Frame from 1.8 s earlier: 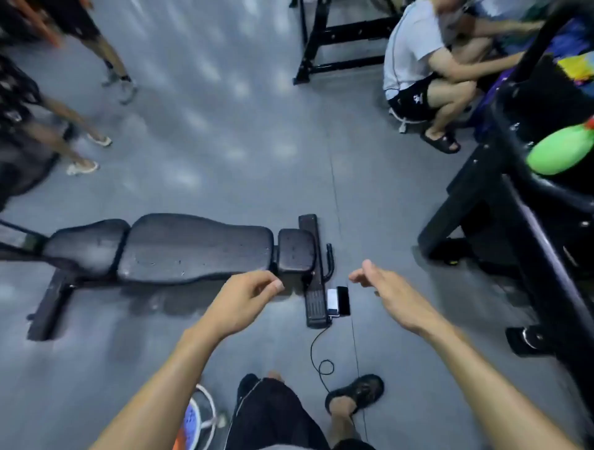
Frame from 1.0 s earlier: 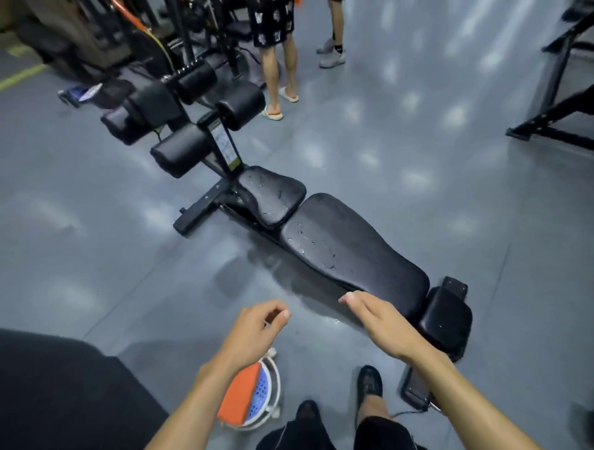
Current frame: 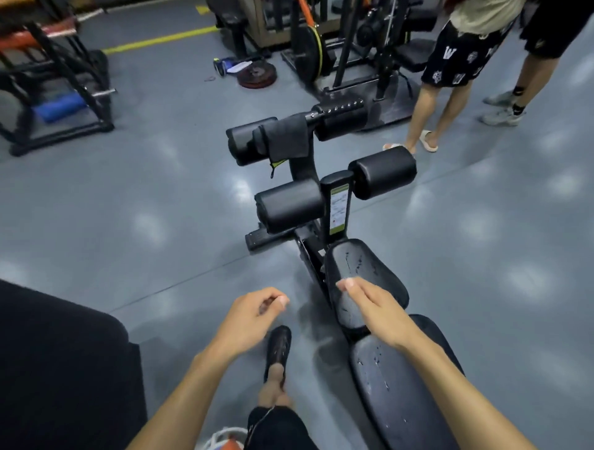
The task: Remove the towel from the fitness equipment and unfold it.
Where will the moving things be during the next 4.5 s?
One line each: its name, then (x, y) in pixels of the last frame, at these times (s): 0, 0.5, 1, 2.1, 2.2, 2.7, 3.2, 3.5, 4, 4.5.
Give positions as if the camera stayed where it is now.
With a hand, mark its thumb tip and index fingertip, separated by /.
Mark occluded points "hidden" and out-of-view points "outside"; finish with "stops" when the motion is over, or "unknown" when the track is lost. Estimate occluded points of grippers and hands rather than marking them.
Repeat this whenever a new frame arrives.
dark gray and yellow towel: (286, 138) (286, 138) (286, 141) (362, 236) (365, 255) (323, 287) (326, 284) (319, 286) (305, 308) (289, 333)
left hand: (284, 300)/(288, 309) (256, 159)/(259, 162) (260, 153)/(263, 158) (362, 248)/(361, 208) (368, 271)/(370, 228) (325, 271)/(337, 280) (327, 285)/(331, 284) (320, 286)/(319, 285) (304, 300)/(302, 294) (292, 321)/(284, 318)
right hand: (348, 279)/(334, 287) (296, 146)/(298, 144) (293, 136)/(295, 137) (383, 214)/(363, 210) (387, 243)/(367, 234) (325, 285)/(339, 273) (332, 289)/(335, 284) (326, 290)/(327, 286) (314, 311)/(313, 307) (292, 329)/(294, 327)

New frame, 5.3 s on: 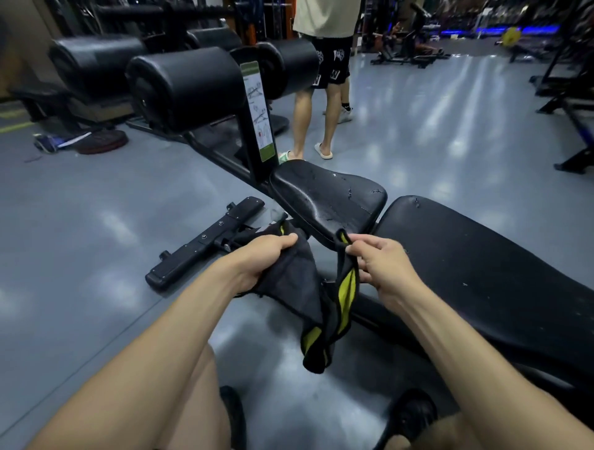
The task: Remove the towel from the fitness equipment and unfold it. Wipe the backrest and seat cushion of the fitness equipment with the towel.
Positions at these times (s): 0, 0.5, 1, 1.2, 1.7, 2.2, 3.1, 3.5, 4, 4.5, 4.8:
dark gray and yellow towel: (308, 286) (317, 307) (310, 245) (309, 230) (297, 208) (303, 221) (290, 238) (298, 210) (351, 184) (328, 211) (324, 211)
left hand: (297, 237)/(305, 255) (305, 260)/(308, 270) (283, 227)/(301, 226) (296, 222)/(293, 191) (301, 156)/(316, 169) (281, 165)/(296, 179) (280, 213)/(284, 193) (283, 184)/(285, 181) (292, 177)/(295, 174) (279, 184)/(283, 182) (267, 187)/(268, 188)
right hand: (349, 251)/(342, 240) (312, 255)/(313, 232) (321, 239)/(299, 204) (326, 210)/(293, 189) (348, 185)/(317, 212) (324, 194)/(317, 195) (292, 231)/(309, 223) (310, 208)/(318, 209) (350, 161)/(355, 167) (305, 235)/(330, 198) (302, 231)/(325, 195)

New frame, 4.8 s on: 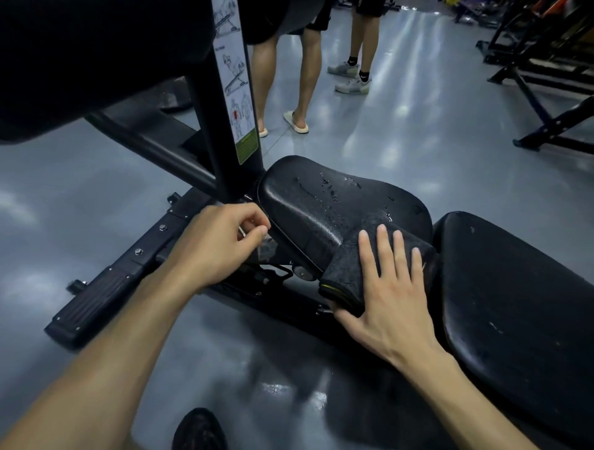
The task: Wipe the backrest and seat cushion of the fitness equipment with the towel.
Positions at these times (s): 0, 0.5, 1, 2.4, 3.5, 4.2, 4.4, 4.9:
dark gray and yellow towel: (369, 267) (329, 241) (311, 228) (273, 162) (247, 198) (391, 213) (467, 217) (364, 205)
left hand: (266, 228)/(268, 230) (243, 193)/(254, 194) (236, 183)/(245, 182) (186, 164)/(205, 163) (166, 163)/(185, 160) (241, 194)/(259, 192) (271, 207)/(290, 208) (283, 198)/(297, 199)
right hand: (334, 306)/(367, 236) (297, 288)/(315, 212) (285, 268)/(293, 205) (231, 180)/(258, 188) (202, 236)/(235, 228) (442, 174)/(409, 174) (476, 193)/(446, 195) (341, 219)/(354, 180)

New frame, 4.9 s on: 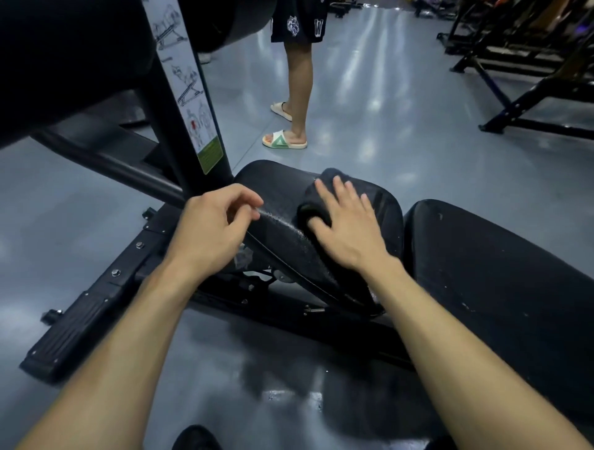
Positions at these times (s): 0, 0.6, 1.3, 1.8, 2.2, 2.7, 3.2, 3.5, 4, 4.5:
dark gray and yellow towel: (332, 202) (365, 239) (378, 198) (359, 185) (311, 166) (263, 162) (269, 176) (272, 224) (376, 266) (348, 250)
left hand: (248, 204)/(262, 204) (282, 199)/(299, 199) (265, 191)/(279, 186) (245, 185)/(256, 177) (230, 167)/(246, 151) (199, 161)/(219, 133) (162, 174)/(191, 149) (155, 182)/(186, 158) (198, 208)/(233, 191) (243, 213)/(280, 207)
right hand: (311, 219)/(320, 179) (342, 269)/(341, 217) (355, 214)/(359, 181) (349, 195)/(338, 173) (295, 166)/(295, 172) (236, 173)/(231, 156) (247, 189)/(238, 167) (263, 257)/(237, 222) (360, 305)/(346, 254) (338, 264)/(323, 226)

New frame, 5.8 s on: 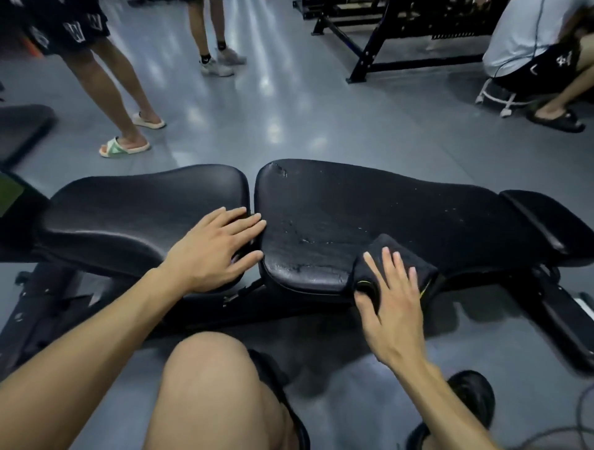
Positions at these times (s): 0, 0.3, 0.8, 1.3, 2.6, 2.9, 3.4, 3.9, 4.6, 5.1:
dark gray and yellow towel: (392, 274) (322, 245) (308, 233) (306, 232) (284, 186) (295, 166) (309, 169) (325, 169) (294, 182) (312, 221)
left hand: (260, 251)/(261, 221) (257, 244)/(263, 220) (246, 236)/(259, 218) stops
right hand: (357, 291)/(366, 255) (282, 260)/(291, 223) (261, 243)/(271, 209) (270, 242)/(272, 207) (263, 185)/(252, 178) (277, 151)/(278, 166) (283, 161)/(284, 158) (300, 160)/(304, 154) (282, 171)/(262, 171) (301, 228)/(277, 211)

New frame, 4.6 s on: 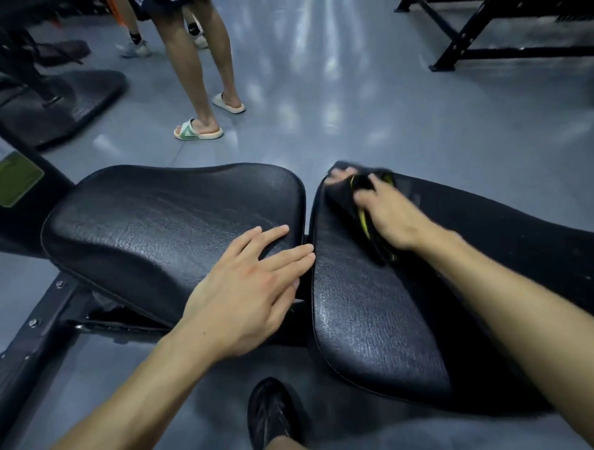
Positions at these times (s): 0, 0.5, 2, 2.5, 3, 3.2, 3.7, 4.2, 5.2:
dark gray and yellow towel: (369, 209) (393, 280) (520, 388) (527, 377) (474, 276) (501, 272) (498, 266) (507, 233) (488, 260)
left hand: (293, 279)/(308, 255) (293, 279)/(307, 254) (296, 287)/(313, 262) (409, 308)/(409, 272) (396, 292)/(403, 262) (396, 288)/(399, 262) (394, 286)/(401, 264) (391, 282)/(401, 261) (386, 280)/(394, 266)
right hand: (355, 192)/(328, 187) (375, 287)/(342, 253) (539, 366)/(488, 339) (550, 354)/(514, 322) (419, 270)/(422, 226) (470, 262)/(461, 225) (477, 276)/(458, 234) (481, 215)/(478, 194) (470, 262)/(433, 233)

